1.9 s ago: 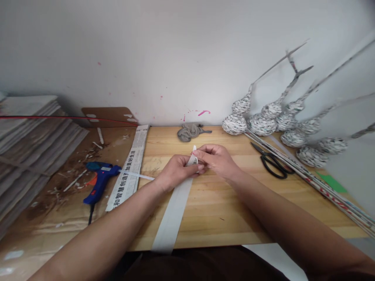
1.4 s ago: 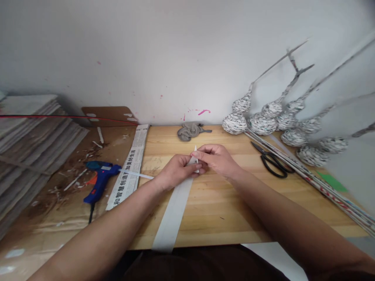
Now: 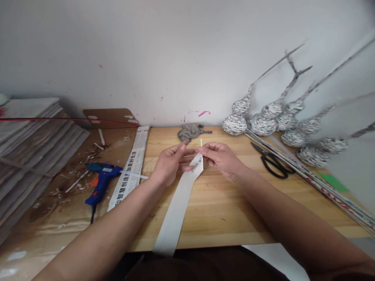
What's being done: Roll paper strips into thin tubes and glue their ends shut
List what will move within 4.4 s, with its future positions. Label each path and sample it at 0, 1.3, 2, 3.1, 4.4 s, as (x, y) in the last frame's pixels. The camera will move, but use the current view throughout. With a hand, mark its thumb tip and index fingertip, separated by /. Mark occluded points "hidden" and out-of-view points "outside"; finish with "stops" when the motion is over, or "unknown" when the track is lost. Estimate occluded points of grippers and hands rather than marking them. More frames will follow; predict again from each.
left hand: (189, 146)/(188, 142) (205, 168)/(204, 163) (194, 151)/(194, 153) (192, 149)/(191, 151) (197, 156)/(197, 157)
right hand: (199, 149)/(199, 154) (194, 153)/(198, 157) (197, 153)/(204, 155) (191, 157)/(192, 160) (202, 152)/(204, 150)

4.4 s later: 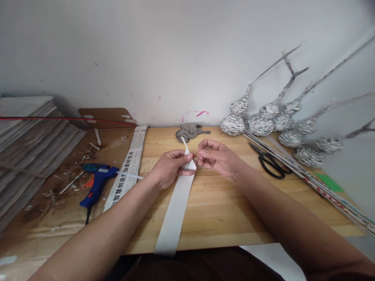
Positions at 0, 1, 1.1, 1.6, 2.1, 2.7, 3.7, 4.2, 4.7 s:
left hand: (195, 157)/(195, 157) (203, 166)/(204, 167) (204, 167)/(205, 171) (202, 165)/(205, 166) (203, 167)/(207, 167) (198, 160)/(202, 163) (189, 151)/(192, 154) (190, 151)/(191, 157) (184, 151)/(188, 151)
right hand: (200, 153)/(202, 151) (195, 155)/(189, 158) (195, 154)/(191, 157) (195, 151)/(196, 158) (194, 155)/(192, 158) (193, 151)/(194, 157) (191, 158)/(191, 158) (191, 159)/(192, 159) (193, 162)/(186, 157)

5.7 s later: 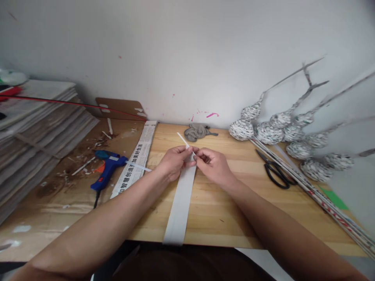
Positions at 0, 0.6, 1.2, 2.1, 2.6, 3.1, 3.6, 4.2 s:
white newspaper strip: (184, 187) (184, 187) (187, 191) (190, 193) stops
left hand: (194, 149)/(197, 149) (195, 149)/(200, 151) (208, 161)/(210, 166) (213, 171)/(215, 175) (212, 171)/(214, 177) (212, 173)/(215, 178) (215, 176)/(218, 183) (214, 173)/(216, 180)
right hand: (196, 158)/(198, 164) (201, 132)/(201, 135) (201, 149)/(191, 150) (201, 152)/(198, 156) (200, 153)/(201, 158) (203, 153)/(199, 159) (203, 154)/(203, 158) (201, 156)/(203, 160)

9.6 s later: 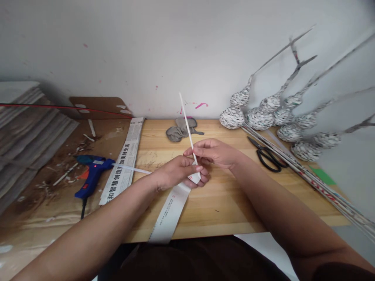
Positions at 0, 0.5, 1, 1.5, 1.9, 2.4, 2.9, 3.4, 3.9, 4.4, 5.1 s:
right hand: (191, 149)/(190, 156) (190, 149)/(196, 153) (190, 152)/(189, 156) (191, 151)/(196, 154) (192, 147)/(192, 151) (190, 151)/(192, 154) (190, 153)/(193, 156) (183, 132)/(183, 127) (189, 138)/(185, 145) (188, 151)/(194, 158) (190, 150)/(190, 155)

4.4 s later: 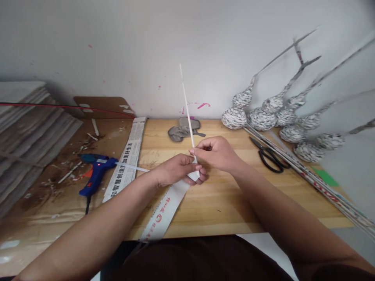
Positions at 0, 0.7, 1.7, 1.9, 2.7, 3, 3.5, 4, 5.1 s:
white newspaper strip: (183, 186) (185, 188) (186, 188) (186, 187) (185, 188) (185, 188) (184, 189) (185, 189) (193, 184)
left hand: (206, 167)/(208, 176) (207, 169)/(211, 177) (207, 170)/(211, 178) (207, 170)/(212, 178) (207, 171)/(212, 178) (208, 170)/(211, 179) (208, 170)/(211, 179) (211, 176)/(214, 186) (208, 173)/(211, 183)
right hand: (191, 151)/(196, 158) (192, 150)/(192, 155) (194, 149)/(190, 154) (195, 147)/(199, 152) (193, 152)/(192, 157) (195, 150)/(192, 154) (194, 153)/(198, 156) (201, 138)/(199, 144) (198, 151)/(204, 156)

